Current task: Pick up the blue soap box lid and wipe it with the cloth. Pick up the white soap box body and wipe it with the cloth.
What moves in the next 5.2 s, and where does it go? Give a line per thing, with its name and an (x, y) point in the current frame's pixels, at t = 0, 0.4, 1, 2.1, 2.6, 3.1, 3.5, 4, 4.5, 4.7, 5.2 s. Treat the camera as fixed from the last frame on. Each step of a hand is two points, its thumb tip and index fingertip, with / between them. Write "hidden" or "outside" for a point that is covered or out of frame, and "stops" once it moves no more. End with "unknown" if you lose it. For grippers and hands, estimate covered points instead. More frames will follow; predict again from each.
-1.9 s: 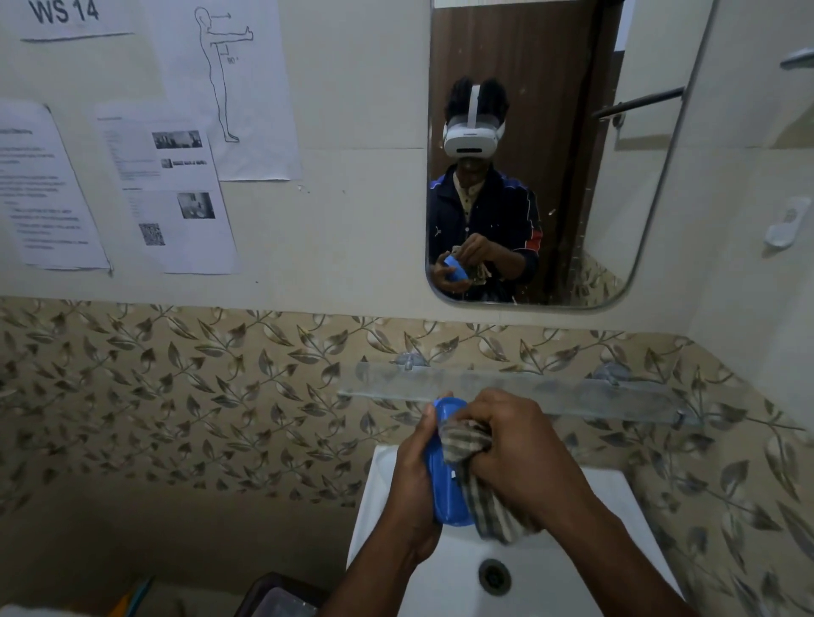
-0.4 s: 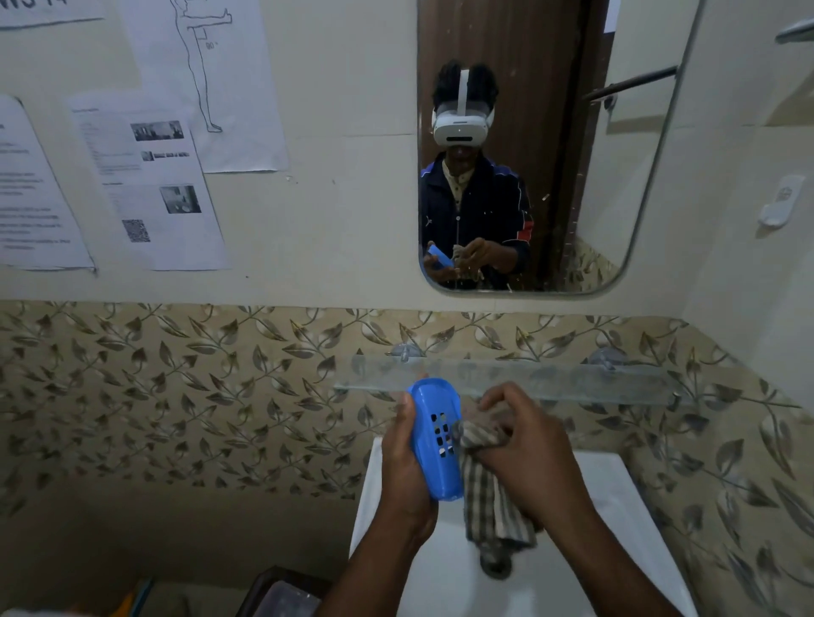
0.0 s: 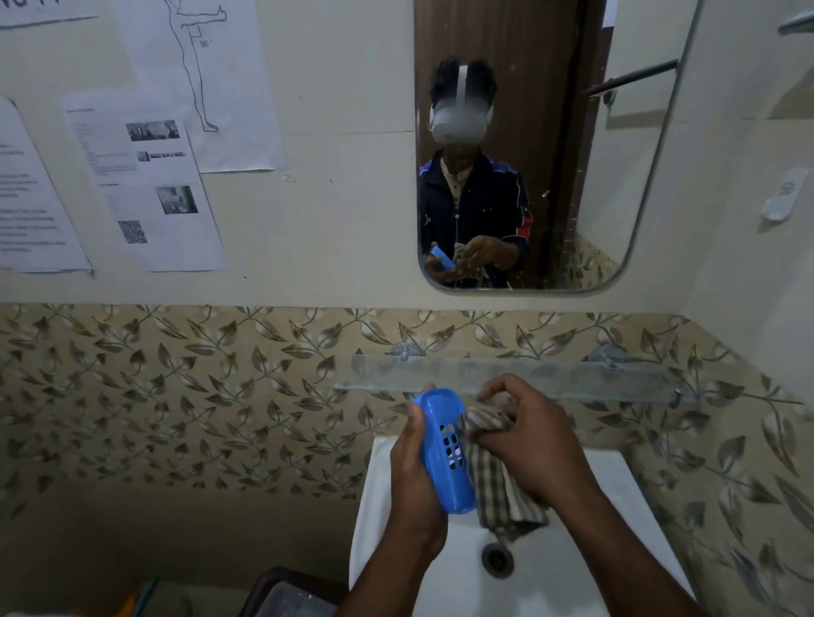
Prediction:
blue soap box lid: (446, 450) (414, 484) (449, 459) stops
checked cloth: (499, 478) (478, 531) (461, 527) (458, 547) (506, 554) (569, 541) (592, 479) (573, 471) stops
left hand: (423, 408)/(458, 409) (398, 435)/(383, 437) (392, 476)/(369, 485) (414, 538)/(409, 534) (504, 554)/(494, 547) (553, 522)/(547, 520) (567, 468)/(564, 448) (552, 503)/(543, 473) (437, 497)/(443, 491) (396, 497)/(397, 487) (381, 491)/(375, 486)
right hand: (472, 434)/(480, 405) (447, 550)/(439, 507) (454, 481)/(459, 498) (443, 509)/(452, 524) (524, 531)/(505, 542) (591, 519)/(601, 499) (628, 486)/(611, 471) (604, 488)/(601, 468) (459, 498)/(453, 507) (421, 485)/(416, 494) (407, 477)/(407, 487)

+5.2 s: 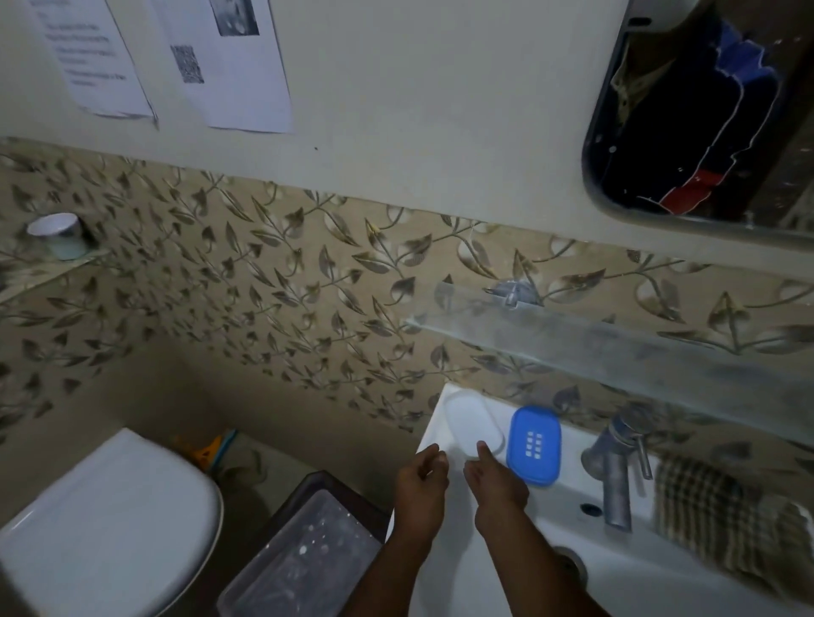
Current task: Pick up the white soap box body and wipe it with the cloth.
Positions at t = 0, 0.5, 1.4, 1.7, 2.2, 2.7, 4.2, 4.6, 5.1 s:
white soap box body: (473, 425) (474, 442) (527, 540) (530, 549) (541, 526) (515, 517) (512, 529) (508, 545) (504, 507)
checked cloth: (731, 524) (731, 524) (731, 524) (731, 524) (731, 524) (731, 524) (522, 590) (530, 560) (521, 562)
left hand: (442, 457)/(436, 446) (451, 458)/(440, 446) (506, 541)/(510, 556) (537, 532)/(513, 522) (556, 526)/(531, 531) (537, 516)/(501, 494) (507, 497)/(548, 531) (509, 501)/(553, 532) (491, 468)/(543, 500)
right hand: (476, 446)/(474, 458) (481, 473)/(482, 485) (501, 587)/(545, 570) (521, 578)/(520, 583) (557, 545)/(530, 549) (598, 578)/(600, 592) (513, 577)/(498, 530) (531, 537)/(525, 511) (524, 572)/(488, 511)

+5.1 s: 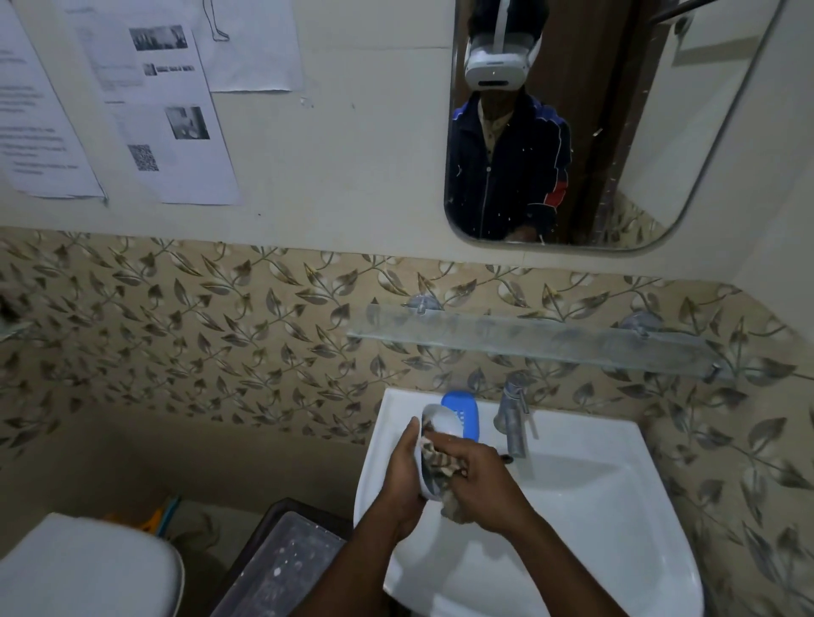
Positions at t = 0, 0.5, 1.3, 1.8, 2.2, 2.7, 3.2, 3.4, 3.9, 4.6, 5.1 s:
white soap box body: (435, 450) (445, 452) (446, 443) (443, 430) (444, 426) (449, 432) (445, 425) (449, 431) (448, 439) (450, 448) (453, 462)
checked cloth: (445, 471) (448, 456) (461, 462) (473, 514) (479, 514) (459, 520) (463, 487) (475, 478) (473, 506) (481, 530) (479, 443)
left hand: (420, 421)/(457, 435) (427, 427)/(463, 440) (437, 415)/(475, 428) (423, 406)/(453, 421) (426, 401)/(449, 398) (426, 410)/(439, 396) (434, 407)/(441, 401) (445, 416)/(462, 406) (430, 415)/(455, 406) (432, 419)/(443, 407) (443, 413)/(479, 436)
right hand: (447, 473)/(419, 440) (452, 456)/(443, 438) (451, 452)/(446, 431) (450, 457)/(455, 476) (454, 473)/(438, 474) (445, 467)/(439, 470) (446, 447)/(440, 451) (456, 435)/(452, 433) (453, 475)/(456, 475) (475, 497)/(471, 505) (488, 434)/(471, 395)

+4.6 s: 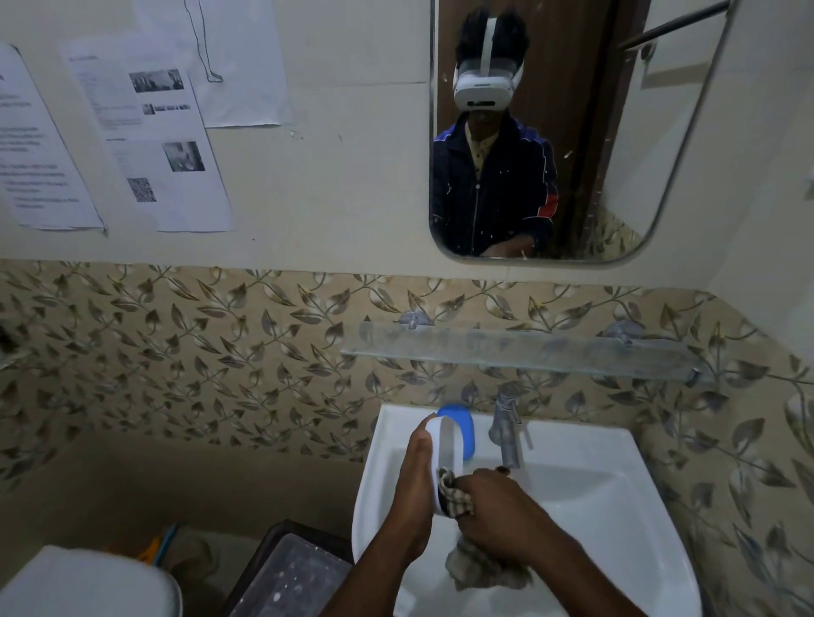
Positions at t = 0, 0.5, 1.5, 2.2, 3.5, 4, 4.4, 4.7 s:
white soap box body: (444, 461) (447, 474) (424, 458) (440, 422) (455, 427) (458, 443) (448, 453) (411, 423)
checked cloth: (476, 541) (470, 454) (458, 475) (486, 437) (489, 410) (477, 410) (485, 463) (460, 475)
left hand: (424, 432)/(436, 420) (435, 426)/(471, 447) (432, 414)/(454, 432) (433, 405)/(436, 407) (436, 415)/(472, 402) (471, 453)/(479, 439) (453, 440)/(460, 436) (419, 412)/(426, 417)
right hand: (469, 508)/(465, 516) (478, 445)/(461, 407) (466, 464)/(439, 420) (500, 417)/(502, 386) (515, 434)/(496, 382) (504, 431)/(470, 387) (499, 455)/(459, 412) (485, 485)/(437, 435)

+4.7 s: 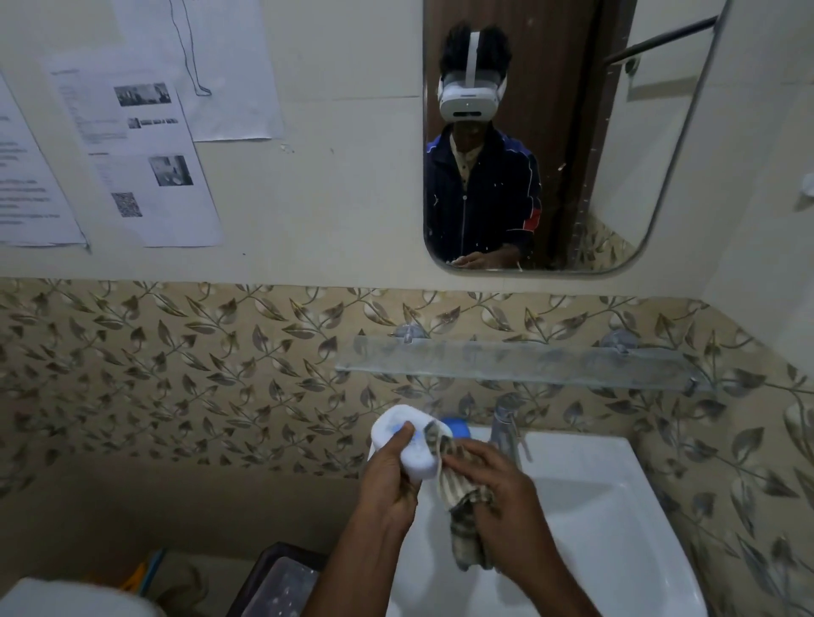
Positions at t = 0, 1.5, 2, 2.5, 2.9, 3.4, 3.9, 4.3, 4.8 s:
white soap box body: (410, 440) (446, 435) (448, 438) (444, 435) (440, 415) (423, 445) (401, 440) (432, 449) (442, 471)
checked cloth: (463, 496) (472, 453) (472, 424) (474, 434) (480, 487) (447, 447) (431, 464) (465, 456) (474, 521)
left hand: (417, 429)/(424, 434) (445, 426)/(461, 415) (448, 427)/(456, 410) (453, 433)/(462, 421) (454, 425)/(456, 415) (420, 417)/(434, 422) (403, 423)/(435, 422) (415, 422)/(447, 420) (407, 441)/(421, 449)
right hand: (488, 505)/(437, 455) (494, 456)/(478, 410) (489, 456)/(470, 409) (495, 479)/(475, 424) (462, 450)/(478, 416) (473, 476)/(436, 423) (460, 481)/(423, 436) (471, 463)/(459, 419) (466, 449)/(451, 439)

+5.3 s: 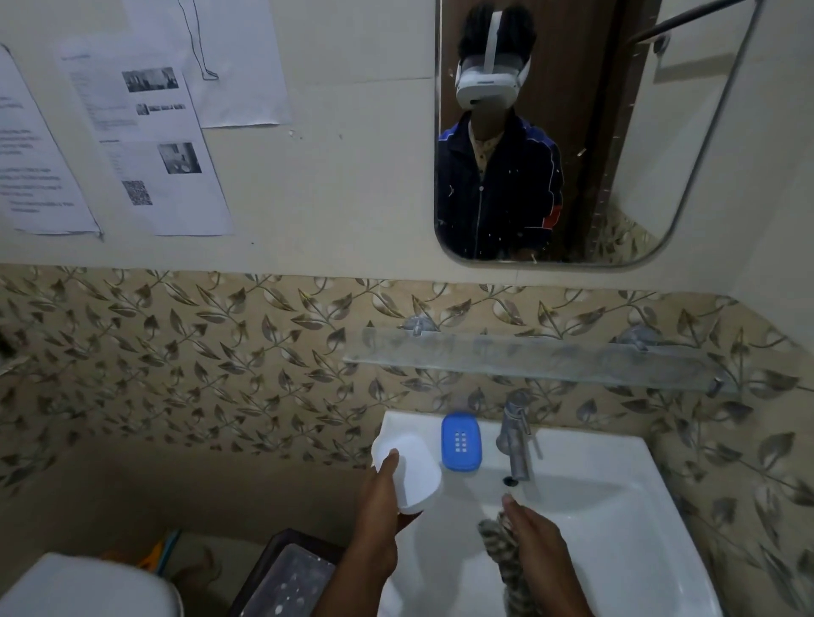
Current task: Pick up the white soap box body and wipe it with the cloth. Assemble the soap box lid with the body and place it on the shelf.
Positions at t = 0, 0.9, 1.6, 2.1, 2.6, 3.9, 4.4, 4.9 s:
blue soap box lid: (462, 441) (462, 441) (462, 441) (462, 441) (462, 441) (461, 473) (454, 491) (439, 482)
white soap box body: (408, 472) (436, 477) (476, 489) (456, 479) (398, 486) (380, 493) (370, 499) (401, 482)
checked cloth: (506, 560) (587, 447) (594, 456) (605, 457) stops
left hand: (399, 452)/(396, 455) (429, 463)/(422, 464) (471, 470)/(461, 471) (445, 454)/(438, 464) (373, 468)/(390, 482) (353, 470)/(374, 479) (344, 480)/(366, 493) (373, 461)/(399, 462)
right hand: (502, 496)/(496, 530) (598, 432)/(590, 431) (629, 461)/(641, 438) unknown

